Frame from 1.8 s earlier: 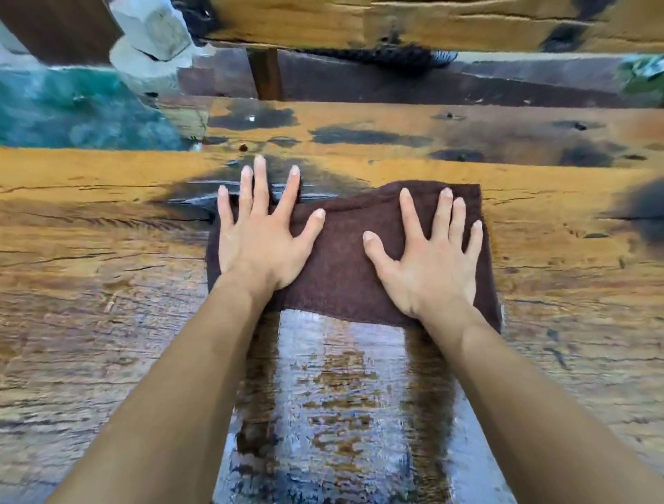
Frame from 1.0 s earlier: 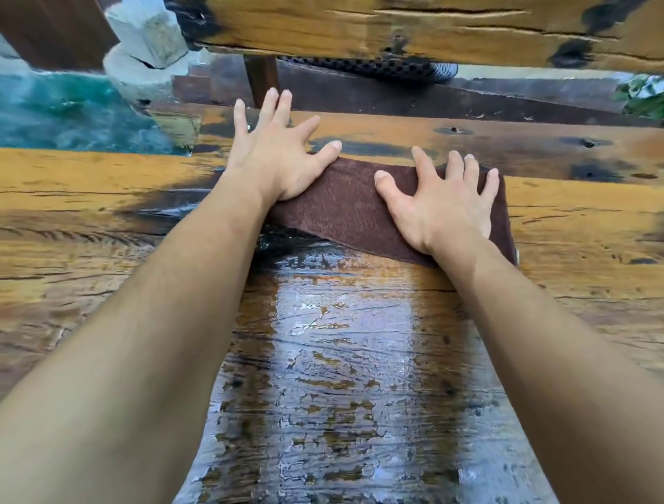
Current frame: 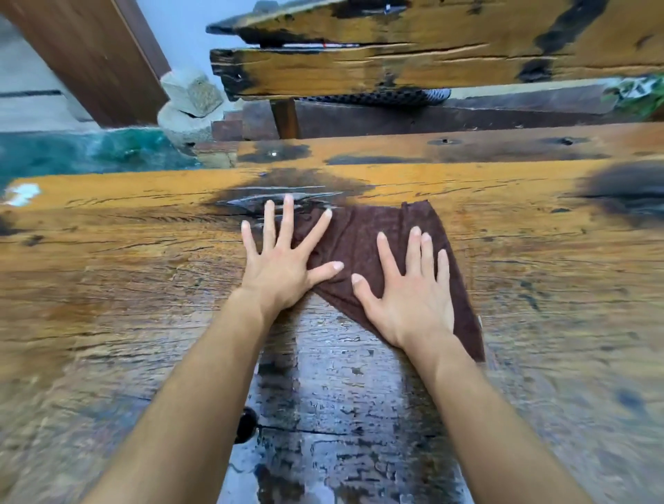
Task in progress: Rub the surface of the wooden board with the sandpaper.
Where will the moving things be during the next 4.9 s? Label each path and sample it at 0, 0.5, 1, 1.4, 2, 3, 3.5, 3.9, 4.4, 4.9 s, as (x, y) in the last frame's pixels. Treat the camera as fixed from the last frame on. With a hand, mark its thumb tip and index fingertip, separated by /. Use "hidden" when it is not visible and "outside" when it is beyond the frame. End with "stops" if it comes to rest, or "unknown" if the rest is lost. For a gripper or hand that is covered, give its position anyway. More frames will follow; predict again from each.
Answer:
dark brown cloth: (373, 265) outside outside outside outside outside (264, 290) (283, 214) (285, 201) (272, 250)
left hand: (340, 263)/(325, 210) outside/(241, 445) outside outside outside (200, 466)/(186, 399) (228, 269)/(232, 231) (253, 196)/(252, 169) (251, 187)/(254, 168) (239, 254)/(241, 219)
right hand: (358, 275)/(384, 232) outside/(389, 469) outside outside outside (270, 480)/(301, 403) (285, 274)/(315, 238) (301, 199)/(330, 171) (303, 187)/(333, 160) (288, 252)/(320, 214)

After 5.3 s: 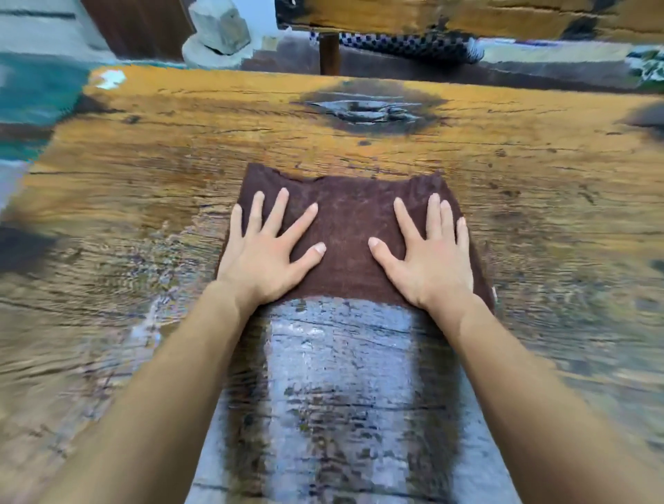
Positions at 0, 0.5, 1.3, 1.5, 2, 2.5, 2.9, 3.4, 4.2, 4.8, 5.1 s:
dark brown cloth: (351, 239) (345, 445) outside outside outside (263, 334) (243, 216) (238, 134) (236, 107) (199, 185) (171, 261)
left hand: (320, 247)/(314, 205) (304, 463)/(293, 386) outside outside (231, 501)/(200, 429) (215, 318)/(187, 275) (203, 201)/(180, 172) (203, 114)/(189, 92) (203, 98)/(203, 75) (153, 187)/(158, 157) (121, 264)/(130, 224)
right hand: (374, 239)/(399, 200) (384, 457)/(412, 374) outside outside outside/(377, 419) (296, 306)/(329, 253) (265, 196)/(295, 158) (253, 114)/(280, 88) (252, 96)/(280, 76) (216, 184)/(248, 151) (193, 263)/(228, 219)

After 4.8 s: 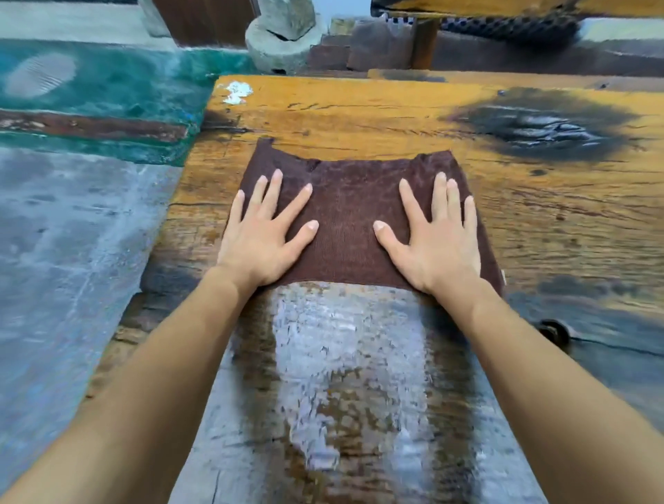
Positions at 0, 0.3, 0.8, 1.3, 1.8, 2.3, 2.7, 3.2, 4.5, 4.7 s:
dark brown cloth: (355, 220) (344, 314) outside outside outside outside (274, 427) (284, 183) (287, 125) (279, 153)
left hand: (311, 224)/(308, 186) (298, 317)/(294, 268) outside/(262, 446) outside outside outside (223, 377)/(210, 322) (245, 156)/(237, 125) (255, 128)/(261, 100) (242, 161)/(249, 129)
right hand: (380, 223)/(406, 181) (376, 322)/(402, 267) outside/(398, 449) outside outside outside (307, 430)/(350, 369) (301, 163)/(334, 129) (299, 125)/(328, 96) (290, 154)/(318, 121)

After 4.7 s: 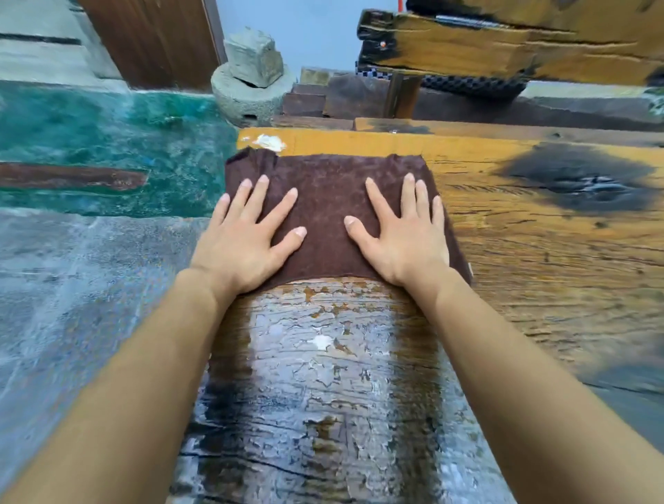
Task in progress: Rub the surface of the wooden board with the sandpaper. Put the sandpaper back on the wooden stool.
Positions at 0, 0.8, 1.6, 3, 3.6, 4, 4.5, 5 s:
dark brown cloth: (334, 218) outside outside outside hidden hidden hidden hidden
left hand: (300, 231)/(292, 191) outside/(259, 480) outside unknown
right hand: (350, 219)/(372, 180) outside/(392, 444) outside outside unknown

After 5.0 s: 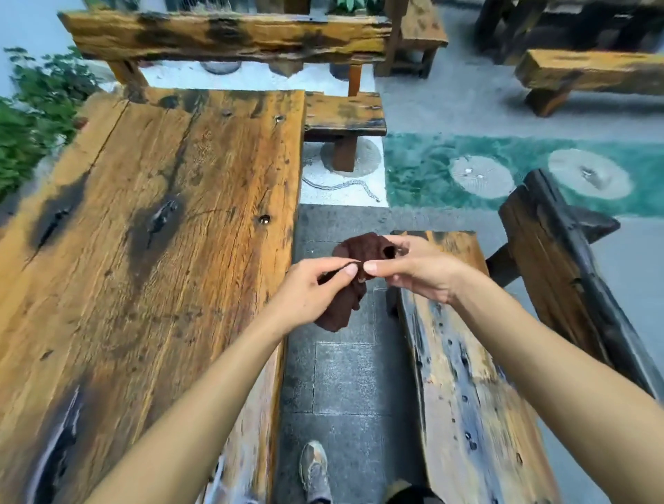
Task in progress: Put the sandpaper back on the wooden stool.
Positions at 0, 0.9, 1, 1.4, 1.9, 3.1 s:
dark brown cloth: (351, 274) (382, 62) (380, 53) (382, 29) (380, 7) (368, 86)
left hand: (353, 268)/(365, 265) (370, 49)/(378, 59) (367, 40)/(373, 49) (366, 11)/(371, 18) (363, 7)/(364, 14) (355, 91)/(350, 102)
right hand: (368, 275)/(359, 256) (400, 49)/(400, 53) (397, 40)/(396, 46) (410, 33)/(403, 33) outside (384, 96)/(384, 100)

